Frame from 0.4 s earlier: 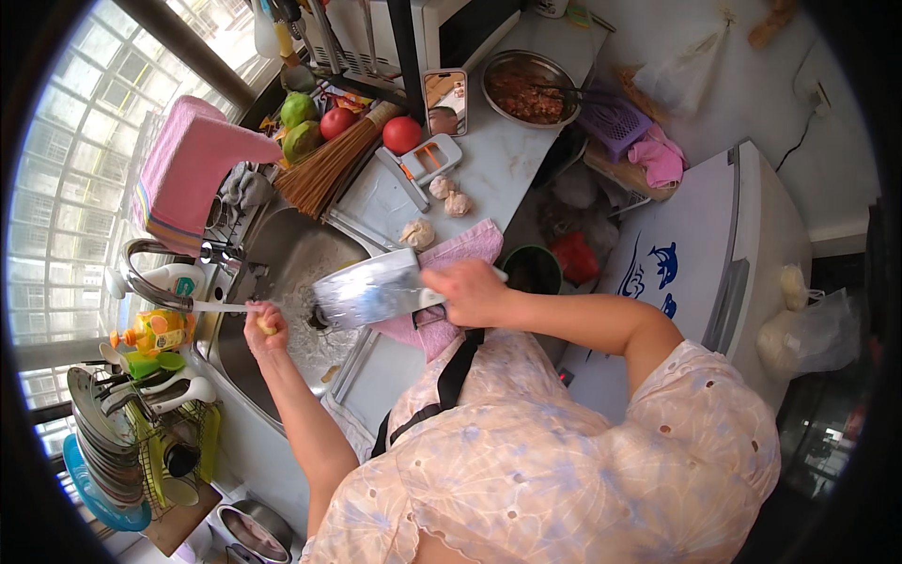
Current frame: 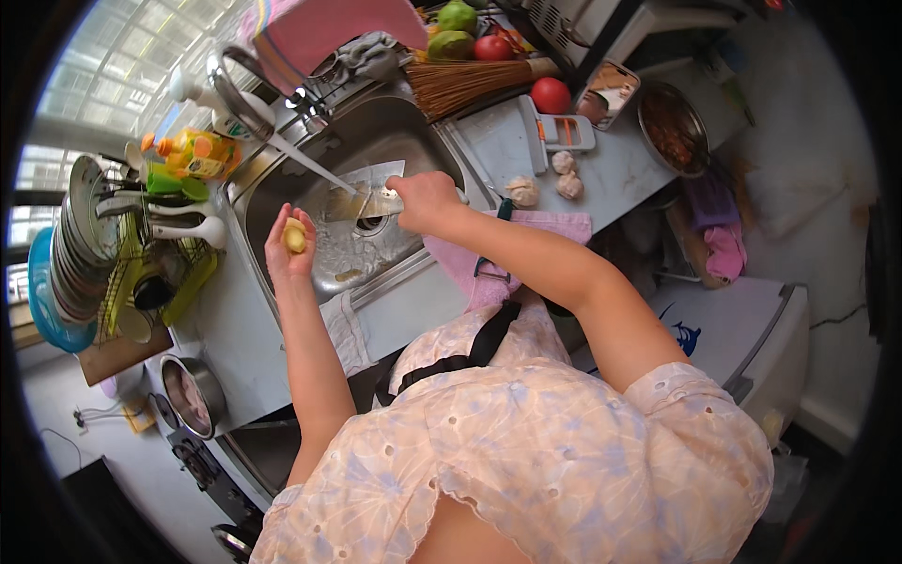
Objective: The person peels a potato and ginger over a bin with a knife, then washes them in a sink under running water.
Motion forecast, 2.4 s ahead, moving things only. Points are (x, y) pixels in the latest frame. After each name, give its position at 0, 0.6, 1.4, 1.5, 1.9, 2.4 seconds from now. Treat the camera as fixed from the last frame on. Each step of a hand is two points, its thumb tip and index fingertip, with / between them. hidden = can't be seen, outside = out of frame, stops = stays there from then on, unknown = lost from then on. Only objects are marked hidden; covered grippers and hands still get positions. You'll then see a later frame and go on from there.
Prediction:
steel cleaver: (364, 193) (375, 209) (456, 250) (464, 258) (490, 247) (490, 235)
peeled ginger piece: (295, 237) (317, 235) (339, 182) (345, 180) (346, 183) (364, 159)
left hand: (285, 214)/(287, 205) (304, 206)/(311, 207) (330, 156)/(334, 158) (339, 157)/(337, 156) (339, 161)/(341, 162) (346, 143)/(336, 144)
right hand: (405, 210)/(393, 189) (379, 188)/(387, 220) (504, 306)/(503, 269) (513, 310)/(512, 274) (538, 296)/(538, 262) (546, 286)/(533, 246)

